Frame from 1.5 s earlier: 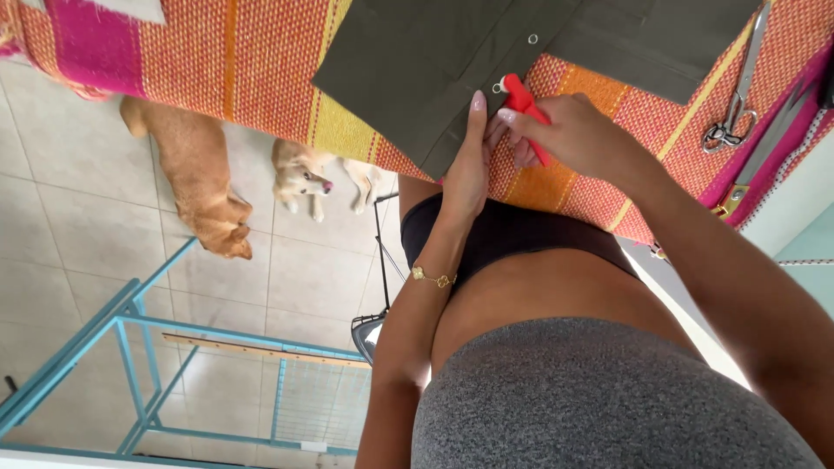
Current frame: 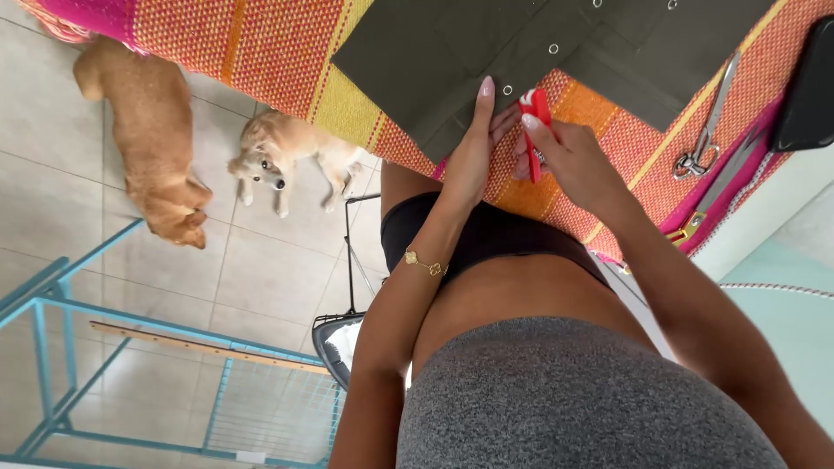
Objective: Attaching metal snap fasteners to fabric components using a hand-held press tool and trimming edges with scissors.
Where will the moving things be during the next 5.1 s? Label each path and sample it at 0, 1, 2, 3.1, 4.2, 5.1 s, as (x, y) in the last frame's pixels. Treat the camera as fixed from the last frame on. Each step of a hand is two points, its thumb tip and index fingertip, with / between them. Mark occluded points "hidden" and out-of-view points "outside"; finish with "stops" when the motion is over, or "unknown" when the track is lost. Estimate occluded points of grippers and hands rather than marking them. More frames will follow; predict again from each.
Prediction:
red snap press pliers: (536, 120) (535, 141) (682, 154) stops
olive fabric panel with a row of snaps: (437, 65) (442, 62) (476, 25) (488, 9) (579, 59) (503, 80)
left hand: (490, 82)/(505, 76) (496, 84)/(500, 69) (508, 97)/(522, 112) (594, 10)/outside outside (558, 87)/(602, 33)
right hand: (525, 118)/(517, 160) (508, 144)/(532, 167) (568, 22)/(573, 32) (482, 132)/(496, 142) (649, 157)/(664, 139) (652, 149)/(685, 130)

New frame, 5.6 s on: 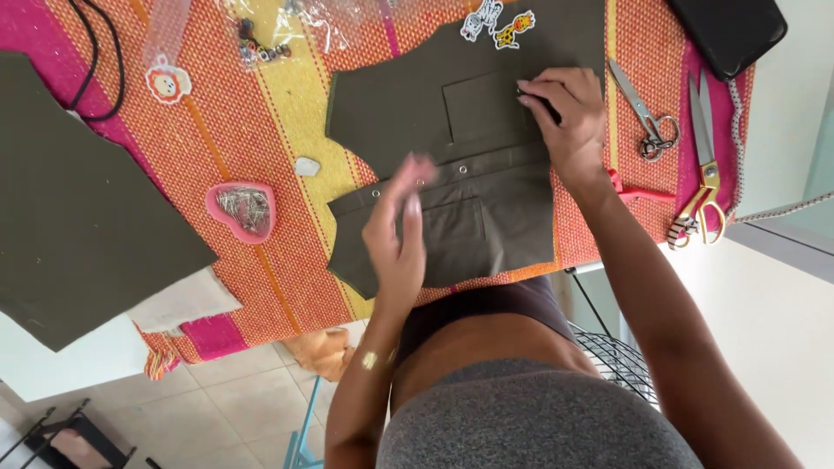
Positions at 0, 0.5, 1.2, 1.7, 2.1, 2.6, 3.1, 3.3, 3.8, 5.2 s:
small metal snap ring: (520, 89) (524, 92) (505, 170) (496, 173) (506, 172) (509, 164) stops
right hand: (521, 95)/(523, 87) (533, 85)/(532, 85) (504, 167)/(512, 170) (495, 171)/(504, 168) (505, 173)/(509, 168) (504, 169)/(515, 162) (507, 169)/(519, 158) (505, 169)/(517, 158) (502, 167)/(514, 161) (575, 187)/(569, 180)

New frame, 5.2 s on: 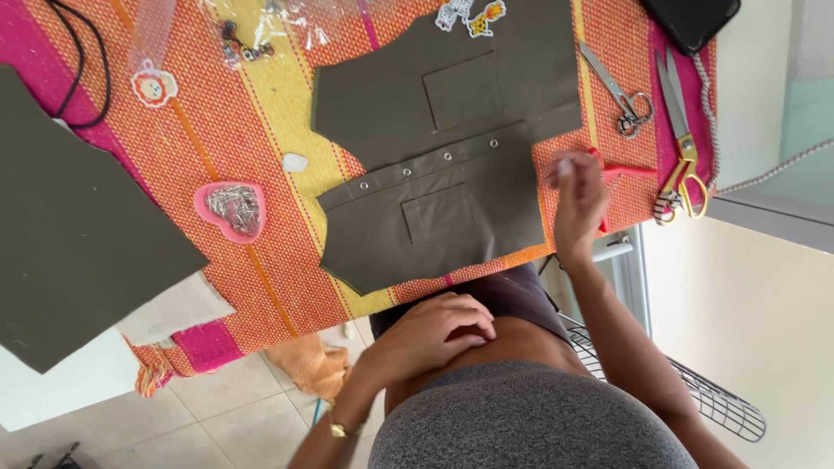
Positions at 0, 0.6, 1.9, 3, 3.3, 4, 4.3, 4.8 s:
olive fabric panel with a row of snaps: (434, 212) (434, 212) (434, 212) (434, 212) (434, 212) (481, 212) (487, 203) (489, 206)
small metal snap ring: (494, 142) (494, 142) (494, 142) (494, 142) (494, 142) (540, 143) (548, 132) (549, 133)
left hand: (486, 338)/(489, 336) (384, 253)/(371, 246) (345, 252)/(325, 244) (392, 250)/(370, 233) (309, 248)/(337, 276) (393, 218)/(383, 244) (401, 214)/(387, 247) (392, 205)/(392, 224)
right hand: (560, 163)/(553, 157) (508, 235)/(519, 229) (515, 227)/(518, 233) (485, 232)/(492, 224) (563, 197)/(538, 243) (568, 164)/(584, 147) (575, 164)/(573, 140) (537, 180)/(538, 150)

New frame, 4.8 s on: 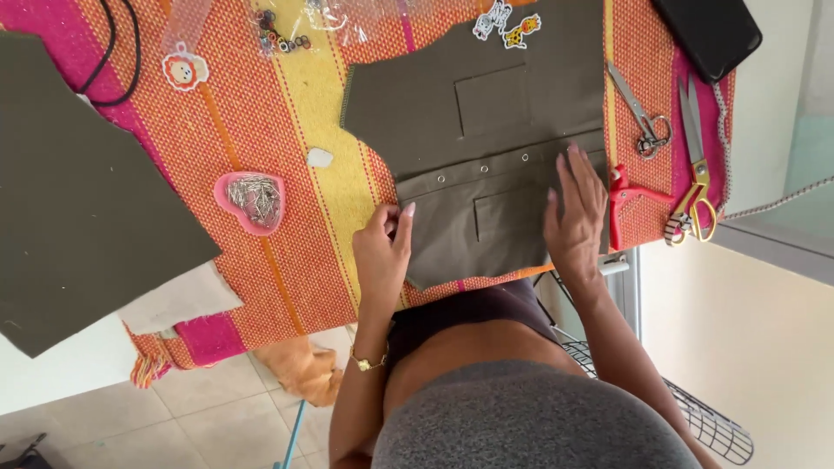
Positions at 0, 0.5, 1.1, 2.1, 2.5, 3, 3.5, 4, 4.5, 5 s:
red snap press pliers: (620, 194) (620, 194) (652, 184) outside outside outside outside hidden hidden hidden
left hand: (411, 204)/(408, 223) (410, 210)/(405, 223) (409, 219)/(404, 229) (386, 292)/(386, 290) (489, 447)/(498, 450) (454, 214)/(418, 200) (454, 208)/(427, 185) (457, 201)/(425, 175) (520, 149)/(536, 129) (558, 134)/(563, 137)
right hand: (554, 189)/(558, 159) (595, 186)/(603, 153) (609, 179)/(644, 151) (600, 8)/outside outside (587, 190)/(580, 169) (601, 191)/(596, 177) (623, 157)/(636, 137) (591, 142)/(601, 134) (590, 144)/(600, 131)

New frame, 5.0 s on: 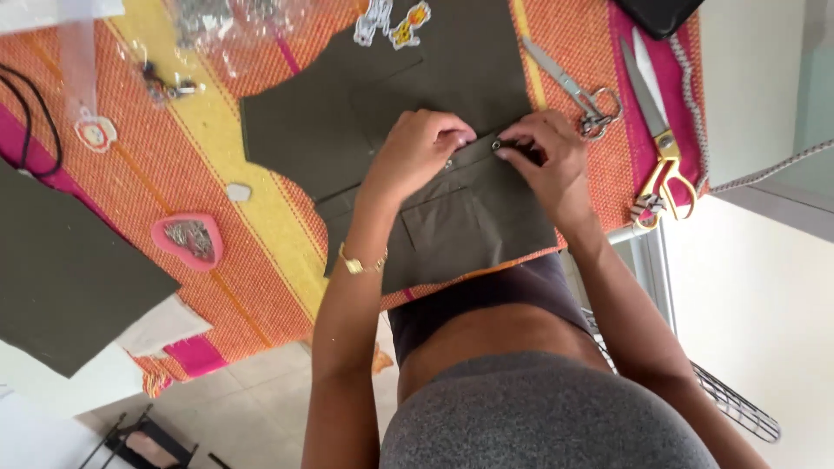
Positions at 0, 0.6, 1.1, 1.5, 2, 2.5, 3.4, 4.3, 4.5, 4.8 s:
left hand: (464, 142)/(474, 143) (485, 141)/(482, 149) (484, 140)/(481, 148) (483, 147)/(484, 149) (480, 143)/(485, 149) (478, 144)/(487, 146) (490, 156)/(491, 156) (490, 157)/(489, 153) (487, 161)/(487, 161) (487, 167)/(492, 165)
right hand: (497, 150)/(504, 136) (494, 150)/(505, 139) (492, 151)/(505, 145) (499, 145)/(505, 144) (497, 148)/(502, 147) (496, 149)/(502, 145) (497, 151)/(505, 146) (500, 154)/(507, 151) (503, 156)/(509, 155) (502, 170)/(506, 168)

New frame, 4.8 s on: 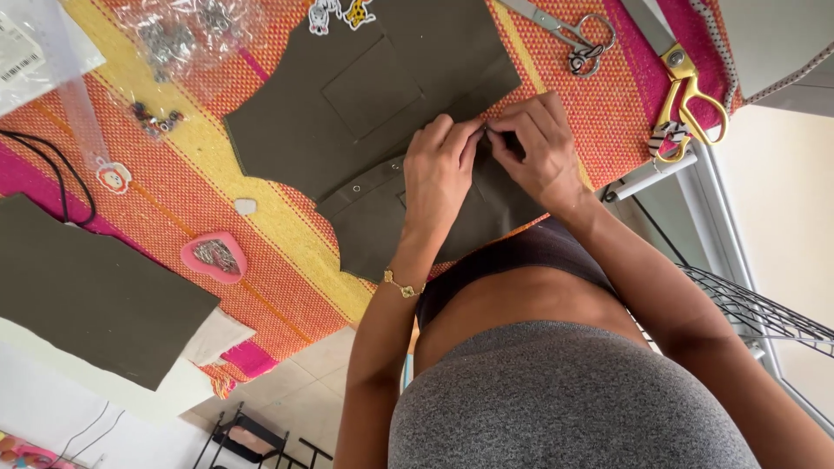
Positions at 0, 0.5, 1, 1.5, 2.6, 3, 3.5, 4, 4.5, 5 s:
olive fabric panel with a row of snaps: (437, 202) (435, 205) (434, 215) (428, 248) (457, 252) (454, 264) (454, 257) (456, 267) (485, 285) (498, 293)
left hand: (473, 129)/(477, 126) (475, 128)/(478, 129) (474, 144)/(483, 140) (436, 202)/(465, 189) (457, 223)/(471, 218) (463, 246)/(472, 238) (464, 235)/(469, 227) (473, 258)/(484, 270) (514, 314)/(529, 321) (512, 336)/(539, 325)
right hand: (489, 129)/(492, 126) (491, 122)/(491, 120) (500, 149)/(496, 151) (477, 219)/(476, 225) (474, 230)/(473, 213) (476, 251)/(471, 237) (471, 231)/(452, 214) (496, 272)/(479, 246) (549, 323)/(523, 266) (543, 308)/(540, 279)

